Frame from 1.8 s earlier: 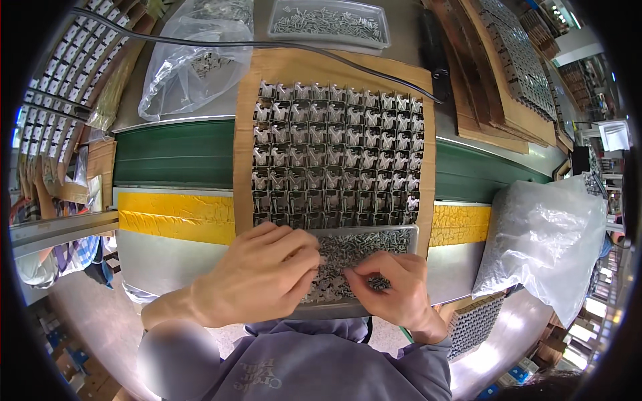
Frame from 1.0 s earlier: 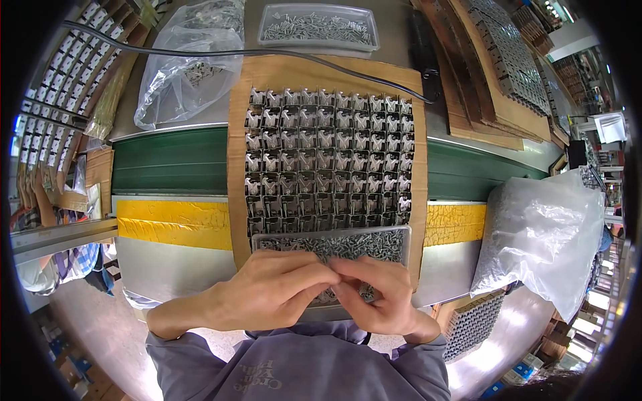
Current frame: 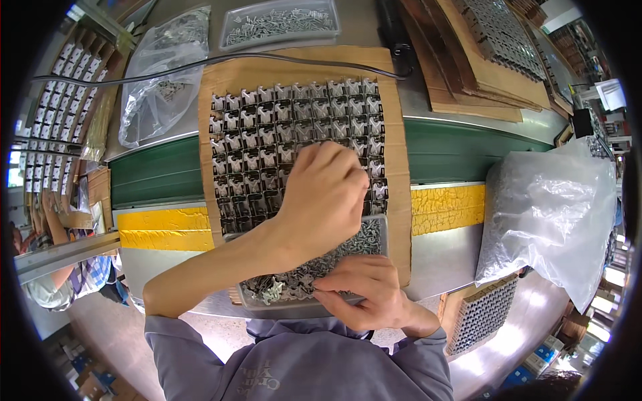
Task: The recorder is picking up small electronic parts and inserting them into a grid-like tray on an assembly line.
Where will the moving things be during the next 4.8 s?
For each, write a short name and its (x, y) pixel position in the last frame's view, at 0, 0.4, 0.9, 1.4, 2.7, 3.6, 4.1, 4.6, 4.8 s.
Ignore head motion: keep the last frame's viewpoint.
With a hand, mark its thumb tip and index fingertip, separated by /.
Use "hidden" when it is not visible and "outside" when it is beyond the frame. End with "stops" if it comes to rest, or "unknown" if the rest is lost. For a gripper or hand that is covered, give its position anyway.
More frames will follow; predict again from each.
left hand: (361, 188)/(360, 187) (359, 188)/(358, 186) (360, 186)/(359, 187) (360, 187)/(358, 186) (295, 291)/(301, 285) (332, 184)/(334, 182) unknown
right hand: (321, 292)/(320, 284) (342, 283)/(342, 275) (352, 274)/(353, 265) (346, 274)/(344, 265) (314, 286)/(295, 263) (344, 279)/(339, 273) (342, 282)/(337, 276) (345, 276)/(340, 267) (342, 277)/(335, 269)

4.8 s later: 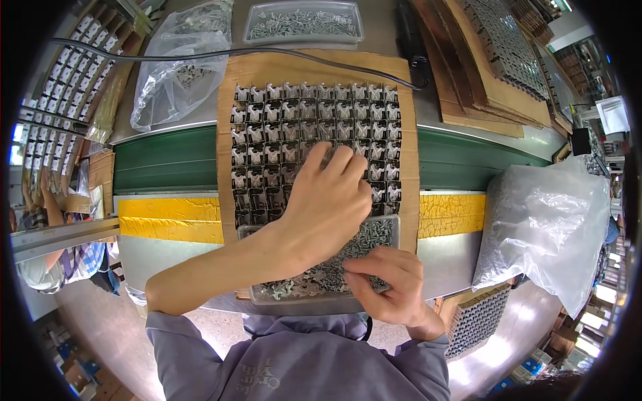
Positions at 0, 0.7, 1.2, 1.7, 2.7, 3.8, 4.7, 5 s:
left hand: (353, 197)/(352, 192) (355, 192)/(353, 189) (358, 193)/(355, 193) (356, 199)/(358, 193) (318, 288)/(306, 281) (320, 285)/(321, 281) (339, 194)/(338, 191) (338, 195)/(338, 189)
right hand: (352, 273)/(348, 264) (350, 272)/(347, 263) (350, 270)/(347, 262) (362, 268)/(359, 258) (348, 271)/(351, 269) (339, 276)/(329, 261) (352, 279)/(356, 274) (363, 279)/(368, 270)

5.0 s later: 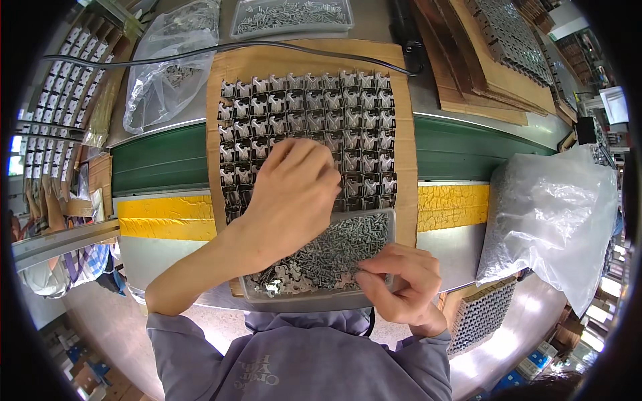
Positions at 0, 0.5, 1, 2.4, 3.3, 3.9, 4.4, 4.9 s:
small metal lever with pin: hidden hidden hidden hidden hidden (321, 279) (296, 268) hidden
left hand: (331, 188)/(330, 182) (333, 191)/(329, 188) (333, 203)/(337, 191) (296, 191)/(298, 186) (331, 283)/(340, 274) (313, 277)/(317, 270) (288, 273)/(287, 265) (296, 190)/(297, 186)
right hand: (358, 276)/(362, 267) (334, 263)/(331, 256) (361, 259)/(364, 248) (337, 259)/(333, 253) (379, 257)/(373, 242) (334, 283)/(317, 267) (307, 271)/(300, 260) (330, 264)/(328, 259)

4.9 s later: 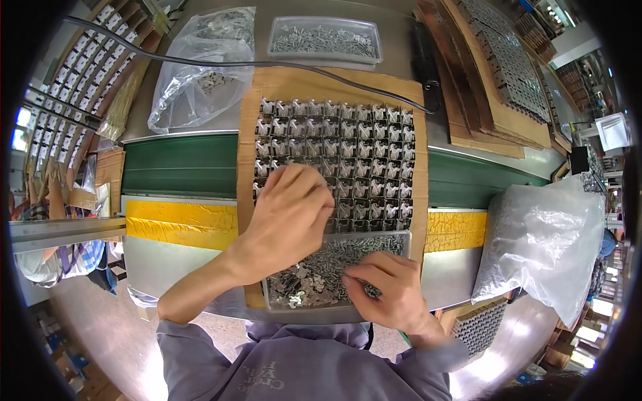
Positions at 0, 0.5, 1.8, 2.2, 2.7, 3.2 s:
small metal lever with pin: hidden hidden (330, 291) (325, 264) (319, 233) (313, 203)
left hand: (323, 209)/(325, 205) (326, 209)/(324, 207) (318, 287)/(324, 286) (310, 257)/(311, 249) (306, 205)/(307, 202) (300, 216)/(298, 215)
right hand: (350, 279)/(350, 273) (361, 278)/(357, 270) (342, 288)/(328, 265) (340, 285)/(339, 279) (349, 291)/(348, 284) (354, 346)/(354, 341)

